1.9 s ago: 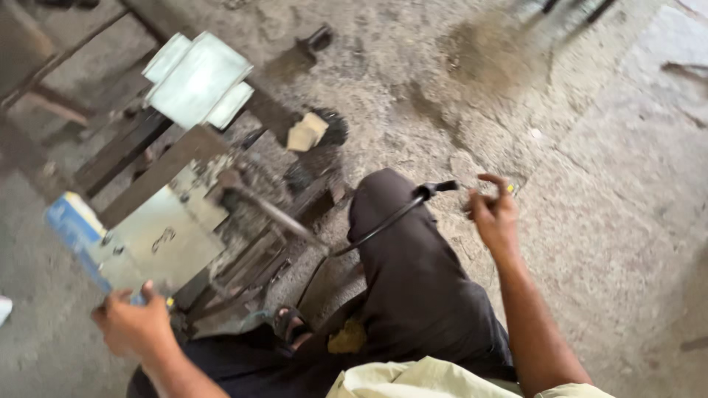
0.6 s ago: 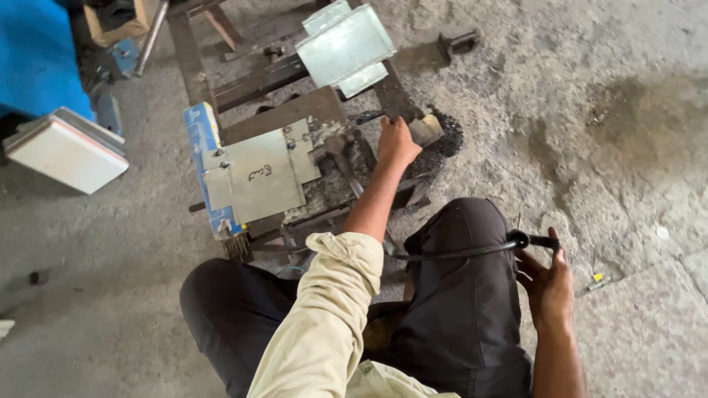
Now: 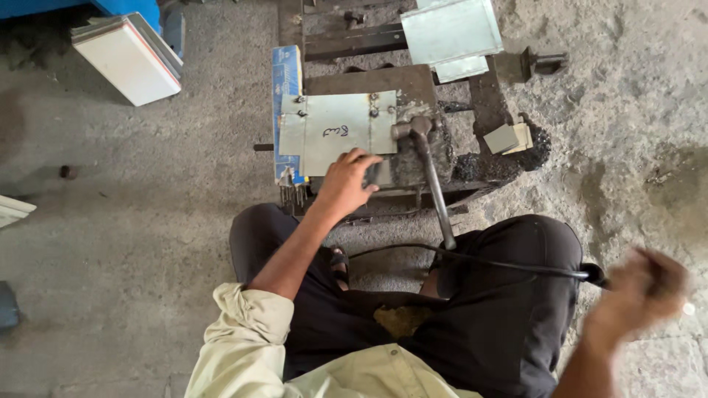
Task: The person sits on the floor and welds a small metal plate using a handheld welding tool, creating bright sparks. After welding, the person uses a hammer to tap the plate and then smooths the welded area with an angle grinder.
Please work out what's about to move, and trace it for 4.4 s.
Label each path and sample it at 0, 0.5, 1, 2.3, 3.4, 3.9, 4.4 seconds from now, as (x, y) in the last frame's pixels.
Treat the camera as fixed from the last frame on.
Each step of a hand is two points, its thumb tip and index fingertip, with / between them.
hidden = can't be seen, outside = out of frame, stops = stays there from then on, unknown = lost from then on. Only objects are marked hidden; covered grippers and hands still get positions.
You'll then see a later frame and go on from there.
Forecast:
large metal plate with black writing: (337, 132) (337, 132) (329, 138) (335, 142) (332, 149) stops
small square metal piece: (379, 172) (365, 166) (370, 165) (372, 169) (377, 170) stops
left hand: (378, 192)/(378, 161) (365, 184)/(360, 159) (327, 144)/(311, 128) (294, 156)/(260, 152) (296, 174)/(266, 172) stops
right hand: (639, 262)/(648, 255) (406, 174)/(402, 151) (375, 173)/(387, 159) (368, 181)/(385, 162) (367, 180)/(391, 178) (368, 185)/(387, 169) (369, 188)/(390, 170)

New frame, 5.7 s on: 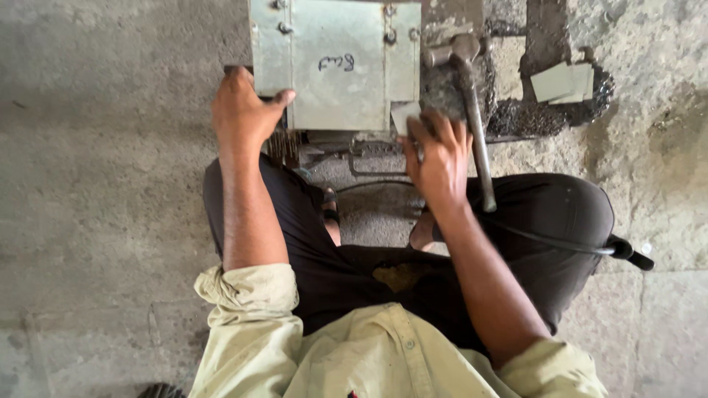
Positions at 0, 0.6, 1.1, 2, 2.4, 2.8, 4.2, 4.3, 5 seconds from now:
large metal plate with black writing: (337, 63) (334, 55) (336, 57) (323, 49) (333, 49) stops
small square metal piece: (406, 117) hidden hidden hidden (418, 109) (401, 100) (396, 100) stops
left hand: (292, 93)/(249, 81) (290, 90)/(248, 78) (288, 87)/(244, 72) (280, 79)/(231, 62) (290, 83)/(246, 64) stops
right hand: (399, 139)/(410, 126) (417, 137)/(410, 128) (424, 146)/(399, 135) (400, 143)/(383, 140) (428, 120)/(418, 113) (415, 114)/(403, 103) (403, 113)/(407, 106) (403, 113)/(409, 108) (676, 266)/(653, 282)

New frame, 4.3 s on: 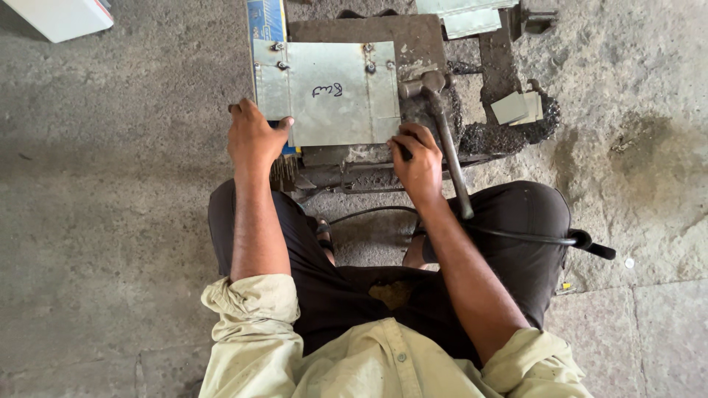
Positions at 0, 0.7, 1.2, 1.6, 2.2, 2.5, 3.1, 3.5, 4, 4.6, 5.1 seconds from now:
black welding electrode holder: (600, 250) (600, 250) (593, 258) (625, 198) (450, 188) (415, 152) (406, 155) (461, 162) (423, 154) (422, 154) (417, 156)
right hand: (392, 143)/(397, 138) (649, 262)/(633, 280) (591, 241)/(554, 238) (626, 205)/(603, 177) (436, 205)/(454, 170) (411, 177)/(422, 141) (406, 177)/(419, 141) (466, 176)/(467, 136) (420, 172)/(427, 143) stops

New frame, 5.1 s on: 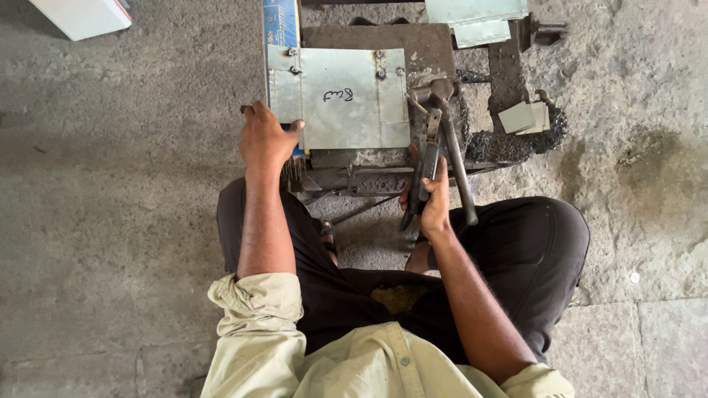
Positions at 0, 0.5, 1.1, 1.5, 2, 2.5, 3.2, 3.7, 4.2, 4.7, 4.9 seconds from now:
black welding electrode holder: (428, 158) (428, 158) (428, 159) (431, 159) (429, 160) (426, 159) (423, 160) (478, 172) (583, 164) (572, 163) (572, 162)
right hand: (426, 179)/(435, 147) (426, 178)/(428, 148) (424, 179)/(432, 149) (428, 178)/(433, 149) (425, 181)/(436, 150) (426, 180)/(430, 148) (425, 180)/(434, 149) (486, 192)/(480, 151) (538, 170)/(607, 164) (534, 170)/(583, 163) (537, 171)/(575, 170)

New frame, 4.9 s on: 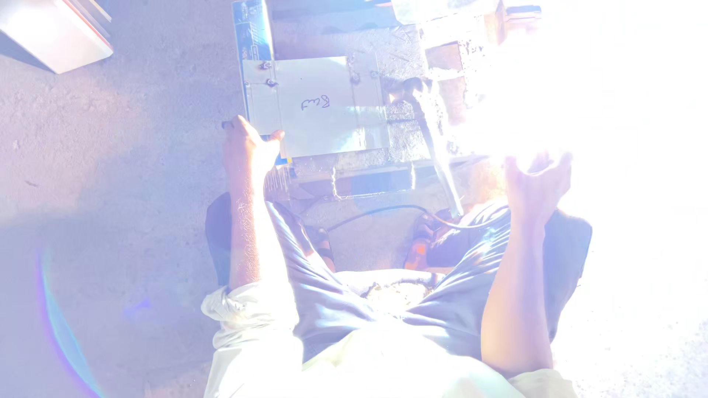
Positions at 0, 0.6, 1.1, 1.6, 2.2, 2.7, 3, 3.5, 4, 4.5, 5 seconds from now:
black welding electrode holder: (541, 144) (537, 140) (393, 159) (388, 160) (387, 166) (387, 165) (389, 162) (389, 165) (412, 167) (398, 185) (398, 183)
right hand: (510, 156)/(546, 151) (511, 156)/(553, 142) (382, 195)/(406, 157) (375, 195)/(398, 158) (374, 200)/(397, 163) (375, 198)/(397, 162) (376, 195)/(399, 159) (375, 197)/(397, 161) (402, 209)/(424, 173) (388, 218)/(408, 180) (388, 217)/(404, 179)

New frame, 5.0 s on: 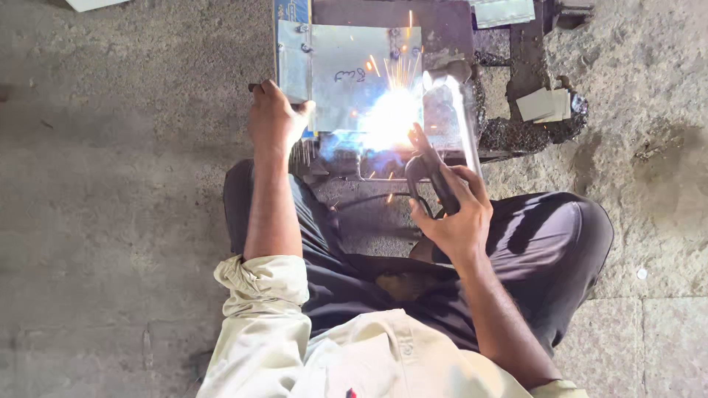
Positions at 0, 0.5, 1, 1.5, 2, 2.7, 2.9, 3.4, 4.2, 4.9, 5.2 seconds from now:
black welding electrode holder: (433, 168) (458, 148) (457, 146) (456, 147) (459, 145) (428, 148) (428, 151) (461, 144) (645, 270) (621, 275) (621, 275)
metal-handled hammer: (466, 129) (466, 129) (466, 129) (466, 129) (466, 129) (466, 129) (466, 129) (466, 129) (466, 129) (458, 188) (476, 138)
left hand: (312, 104)/(272, 90) (311, 107)/(270, 93) (311, 106)/(273, 93) (312, 104)/(273, 92) (289, 88)/(273, 91) (285, 90)/(273, 93) (286, 90)/(273, 94) (286, 90)/(272, 91) (298, 91)/(278, 92) (306, 102)/(277, 93) (307, 99)/(277, 90)
right hand: (417, 202)/(440, 165) (435, 178)/(468, 148) (432, 178)/(464, 146) (431, 180)/(460, 149) (436, 179)/(468, 148) (412, 179)/(441, 146) (411, 180)/(439, 148) (450, 167)/(475, 144) (657, 262)/(664, 254) (447, 193)/(447, 177) (461, 164)/(480, 138)

